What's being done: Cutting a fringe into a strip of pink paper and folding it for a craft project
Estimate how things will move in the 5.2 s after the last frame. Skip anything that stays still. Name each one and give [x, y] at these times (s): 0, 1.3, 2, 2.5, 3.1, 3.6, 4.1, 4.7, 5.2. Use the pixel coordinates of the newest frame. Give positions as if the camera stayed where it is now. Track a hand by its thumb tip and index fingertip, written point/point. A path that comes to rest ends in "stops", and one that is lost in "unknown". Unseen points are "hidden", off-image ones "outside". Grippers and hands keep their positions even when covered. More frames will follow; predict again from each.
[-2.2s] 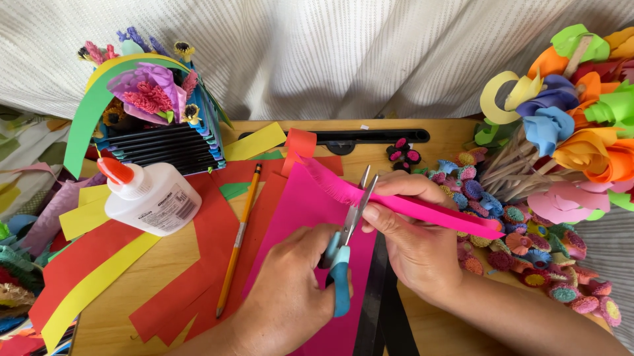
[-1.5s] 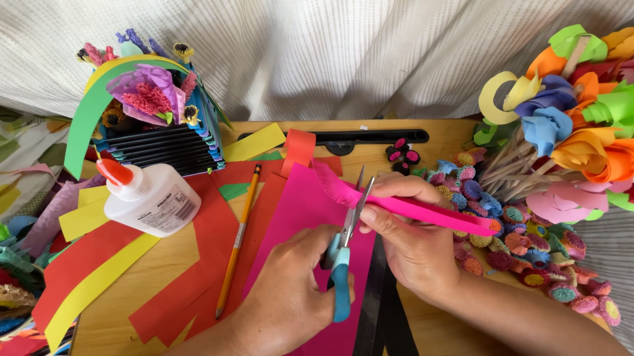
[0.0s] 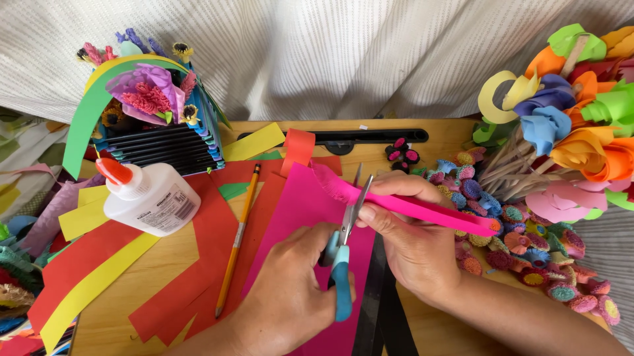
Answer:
blue-handled scissors: [342, 244] [344, 245] [344, 244] [343, 243] [345, 248] [345, 247] [344, 245] [313, 264] [314, 279]
folded pink paper strip: [396, 204] [399, 206] [393, 204] [393, 201] [391, 204] [392, 203] [393, 202] [423, 169] [400, 177]
left hand: [344, 278]/[338, 265] [344, 280]/[342, 261] [345, 274]/[348, 260] [342, 272]/[342, 263] [351, 286]/[345, 264] [352, 283]/[346, 265] [355, 281]/[346, 271] [277, 292]/[299, 244] [286, 284]/[305, 245]
right hand: [362, 212]/[375, 193] [363, 214]/[377, 195] [364, 212]/[377, 192] [365, 210]/[378, 190] [365, 217]/[378, 195] [365, 214]/[377, 195] [364, 214]/[376, 193] [403, 170]/[401, 161] [393, 179]/[390, 168]

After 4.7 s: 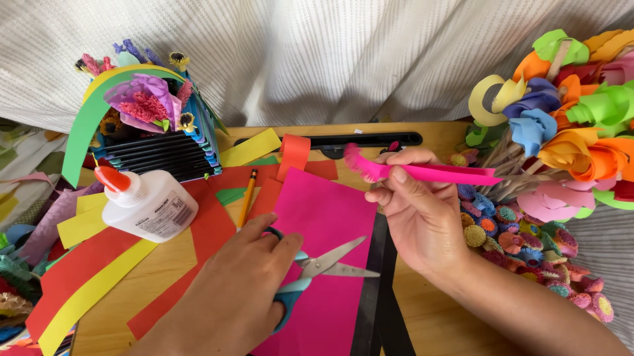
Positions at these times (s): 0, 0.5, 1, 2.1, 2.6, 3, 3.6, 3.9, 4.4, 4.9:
blue-handled scissors: [311, 268] [312, 283] stops
folded pink paper strip: [416, 173] [393, 181] [373, 205] [364, 239] stops
left hand: [275, 297]/[297, 249] [285, 288]/[302, 249] [298, 235]/[300, 196] [317, 235]/[307, 240] [322, 245]/[315, 241] [325, 247]/[316, 238] [322, 244]/[318, 245] [310, 242]/[314, 246] [321, 240]/[316, 238] [313, 249]/[314, 220]
right hand: [396, 174]/[394, 165] [387, 183]/[384, 173] [364, 210]/[358, 204] [335, 244]/[332, 238] [333, 244]/[335, 236] [333, 244]/[335, 237] [331, 248]/[337, 238] [331, 249]/[333, 240] [337, 250]/[334, 240] [334, 243]/[340, 233]

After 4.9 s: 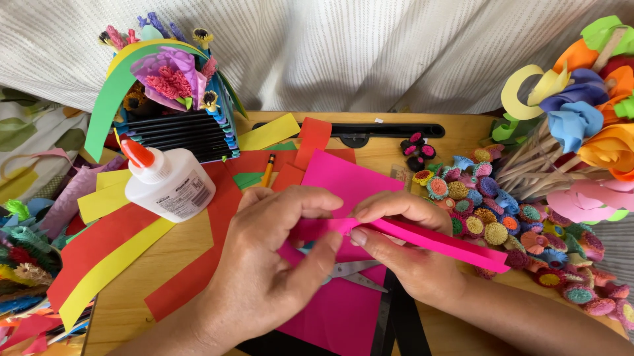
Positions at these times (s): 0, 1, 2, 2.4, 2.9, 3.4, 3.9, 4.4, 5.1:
blue-handled scissors: [337, 270] [337, 270] [337, 270] [337, 270] [337, 270] [337, 270] [337, 266] [365, 272] [381, 199]
folded pink paper strip: [391, 228] [389, 228] [390, 212] [422, 175] [423, 166] [415, 169] [417, 169] [446, 153] [453, 153]
left hand: [336, 236]/[339, 206] [324, 220]/[327, 202] [317, 213]/[321, 199] [348, 256]/[335, 267] [306, 291]/[319, 275] [295, 286]/[307, 272] [297, 279]/[304, 271] [317, 303]/[310, 291] [357, 267]/[356, 212]
right hand: [354, 232]/[361, 222] [355, 235]/[359, 221] [378, 218]/[374, 202] [401, 176]/[396, 162] [414, 172]/[418, 162] [417, 175]/[420, 167] [418, 175]/[421, 162] [437, 150]/[441, 141] [432, 148]/[436, 140]

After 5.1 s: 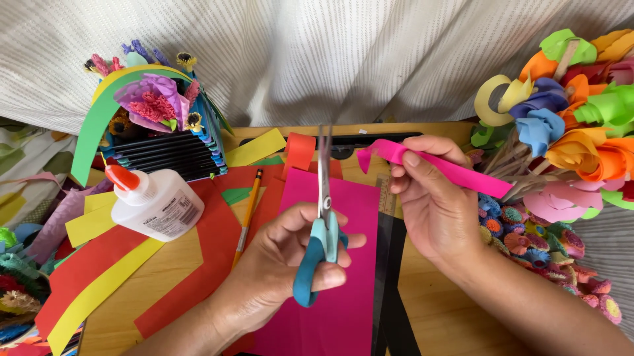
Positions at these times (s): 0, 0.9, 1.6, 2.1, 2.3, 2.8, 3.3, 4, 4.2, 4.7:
blue-handled scissors: [324, 220] [343, 252] [325, 250] stops
folded pink paper strip: [428, 161] [420, 184] [387, 209] stops
left hand: [340, 278]/[337, 223] [340, 297]/[358, 231] [343, 285]/[344, 239] [344, 286]/[344, 249] [344, 284]/[340, 255] [343, 287]/[340, 256] [346, 285]/[338, 266] [343, 290]/[335, 273] [343, 282]/[335, 272] [343, 281]/[336, 272]
right hand: [408, 157]/[412, 149] [397, 184]/[398, 168] [364, 215]/[372, 199] [360, 217]/[369, 206] stops

